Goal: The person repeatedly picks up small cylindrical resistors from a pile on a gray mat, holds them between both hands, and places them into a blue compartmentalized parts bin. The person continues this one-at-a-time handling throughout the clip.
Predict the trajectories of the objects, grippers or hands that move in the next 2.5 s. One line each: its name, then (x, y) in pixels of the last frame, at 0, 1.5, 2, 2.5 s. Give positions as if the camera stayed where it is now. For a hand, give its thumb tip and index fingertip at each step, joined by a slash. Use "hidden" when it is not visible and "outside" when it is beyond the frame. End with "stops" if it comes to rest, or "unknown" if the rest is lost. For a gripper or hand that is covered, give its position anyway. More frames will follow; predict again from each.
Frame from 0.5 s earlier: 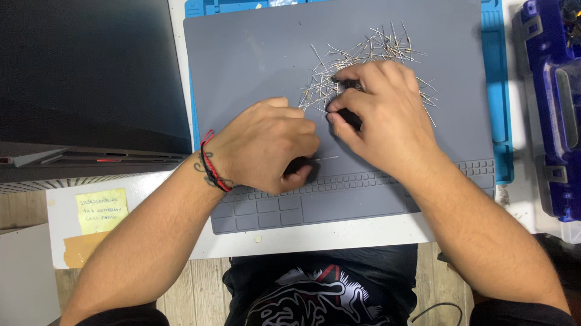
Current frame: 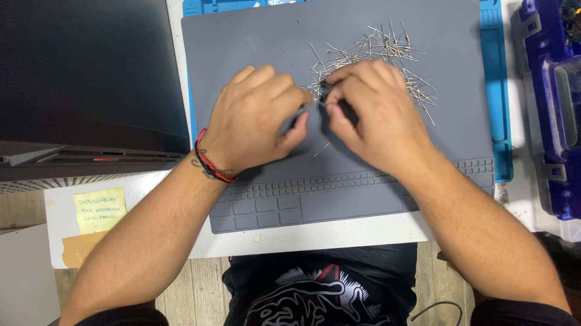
small resistor with wire leads: (313, 101) (325, 102) (324, 97) (320, 153)
left hand: (306, 115)/(305, 107) (316, 105)/(307, 106) (312, 98)/(308, 103) (264, 78)/(284, 71)
right hand: (333, 113)/(334, 111) (326, 108)/(338, 101) (334, 98)/(344, 96) (321, 162)/(324, 160)

